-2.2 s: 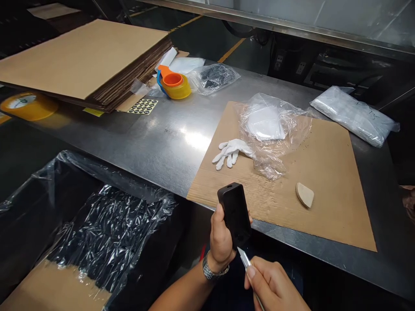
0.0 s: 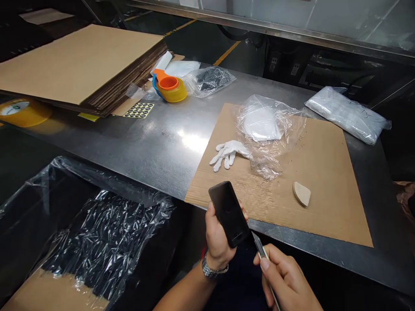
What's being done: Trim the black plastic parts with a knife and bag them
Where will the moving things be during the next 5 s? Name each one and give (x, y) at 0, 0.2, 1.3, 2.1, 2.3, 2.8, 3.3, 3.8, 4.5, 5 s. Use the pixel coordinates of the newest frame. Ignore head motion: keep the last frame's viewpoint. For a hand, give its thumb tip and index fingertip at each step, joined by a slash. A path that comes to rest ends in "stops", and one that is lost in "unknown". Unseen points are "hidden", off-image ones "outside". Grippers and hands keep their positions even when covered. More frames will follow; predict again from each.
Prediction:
black plastic housing: (229, 213) (230, 213) (232, 215) (233, 216) (233, 217) (234, 215) (242, 219) (249, 224) (256, 235) (257, 244)
utility knife: (266, 263) (268, 254) (268, 256) (269, 257) (269, 257) (271, 254) (281, 243) (268, 249) (261, 254) (269, 243)
left hand: (212, 199)/(238, 203) (216, 198)/(238, 202) (218, 198)/(241, 203) (219, 200)/(243, 205) (219, 201)/(243, 205) (220, 198)/(243, 206) (235, 202)/(252, 211) (243, 207)/(259, 222) (253, 217)/(256, 232) unknown
right hand: (258, 255)/(253, 270) (266, 257)/(259, 254) (267, 258)/(263, 239) (267, 259)/(262, 239) (267, 258)/(261, 240) (267, 255)/(264, 236) (275, 247)/(269, 232) (261, 246)/(267, 260) (244, 257)/(250, 260) (255, 241)/(256, 242)

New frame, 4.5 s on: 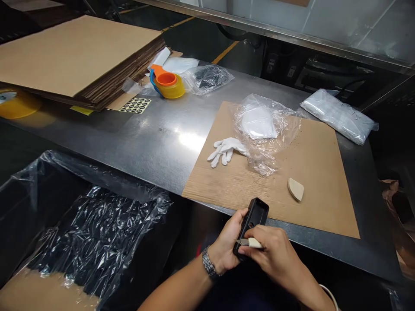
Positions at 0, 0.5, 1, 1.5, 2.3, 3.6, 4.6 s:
black plastic housing: (252, 226) (253, 235) (254, 243) (254, 236) (252, 228) (258, 236) (263, 232)
utility knife: (257, 244) (265, 233) (279, 213) (278, 223) (268, 251) (267, 251) (302, 236)
right hand: (241, 247)/(246, 249) (251, 232)/(252, 233) (263, 212)/(263, 214) (262, 220)/(264, 229) (249, 251)/(248, 252) (254, 246)/(245, 248) (286, 224)/(278, 213)

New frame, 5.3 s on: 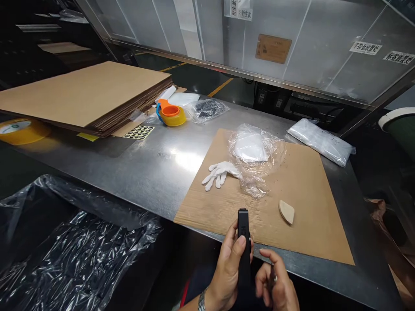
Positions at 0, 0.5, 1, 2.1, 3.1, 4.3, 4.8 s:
black plastic housing: (244, 246) (244, 272) (247, 271) (247, 273) (246, 275) stops
utility knife: (272, 276) (271, 268) (273, 266) stops
left hand: (244, 234)/(246, 222) (248, 262)/(250, 247) (251, 262)/(253, 250) (252, 264)/(253, 251) (251, 265)/(253, 252) (250, 267)/(254, 254) (251, 269)/(256, 255)
right hand: (277, 279)/(258, 252) (272, 271)/(267, 270) (275, 267)/(269, 262) (276, 270)/(270, 261) (276, 271)/(270, 259) stops

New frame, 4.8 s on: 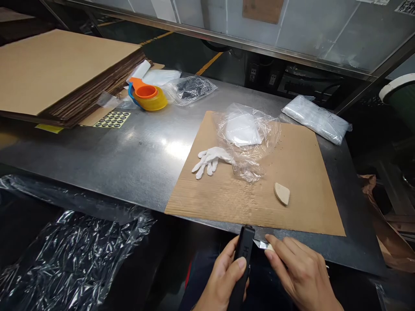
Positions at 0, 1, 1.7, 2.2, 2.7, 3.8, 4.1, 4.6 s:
black plastic housing: (241, 265) hidden (230, 244) (230, 241) (235, 204) (236, 199) stops
utility knife: (271, 249) (277, 221) (266, 193) (265, 192) (274, 205) (271, 199) stops
small clear plastic bag: hidden hidden hidden hidden hidden (248, 138) (257, 145) (247, 163)
right hand: (272, 252)/(265, 239) (262, 219)/(268, 234) (253, 208)/(253, 194) (252, 188)/(248, 201) (256, 165)/(254, 166) (251, 131)/(248, 134) (264, 135)/(261, 146) (258, 152)/(264, 164)

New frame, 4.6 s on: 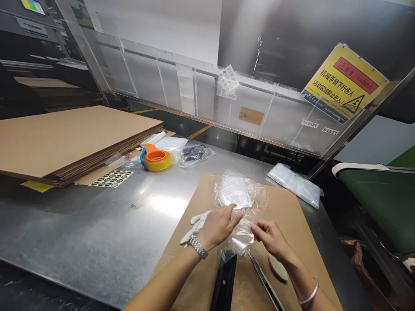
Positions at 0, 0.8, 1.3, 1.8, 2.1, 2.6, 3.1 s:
black plastic housing: (224, 282) (224, 282) (226, 289) (223, 308) (227, 293) (213, 290) (202, 305)
small clear plastic bag: (241, 238) (222, 254) (199, 264) (208, 269) (211, 273) (205, 285) outside
left hand: (242, 215)/(236, 226) (213, 255)/(220, 242) (191, 269)/(194, 270) (197, 271)/(205, 268) (198, 278)/(207, 274) (208, 294)/(213, 295) (196, 287)/(213, 280)
right hand: (250, 225)/(255, 237) (226, 256)/(221, 261) (238, 275)/(218, 270) outside/(228, 293) outside/(229, 287) outside/(219, 291) outside/(202, 274)

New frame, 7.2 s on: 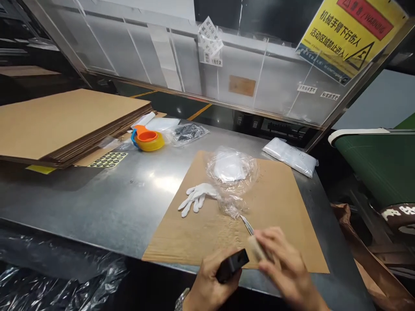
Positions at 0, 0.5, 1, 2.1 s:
black plastic housing: (232, 265) (227, 281) (213, 272) (205, 274)
beige wedge-shaped pad: (255, 251) (241, 273) (236, 300) (212, 308)
left hand: (240, 274)/(244, 258) (243, 296)/(244, 285) (215, 245)/(227, 242) (213, 241)/(223, 240)
right hand: (258, 258)/(251, 234) (244, 292)/(236, 260) (239, 306)/(238, 279) outside/(212, 291)

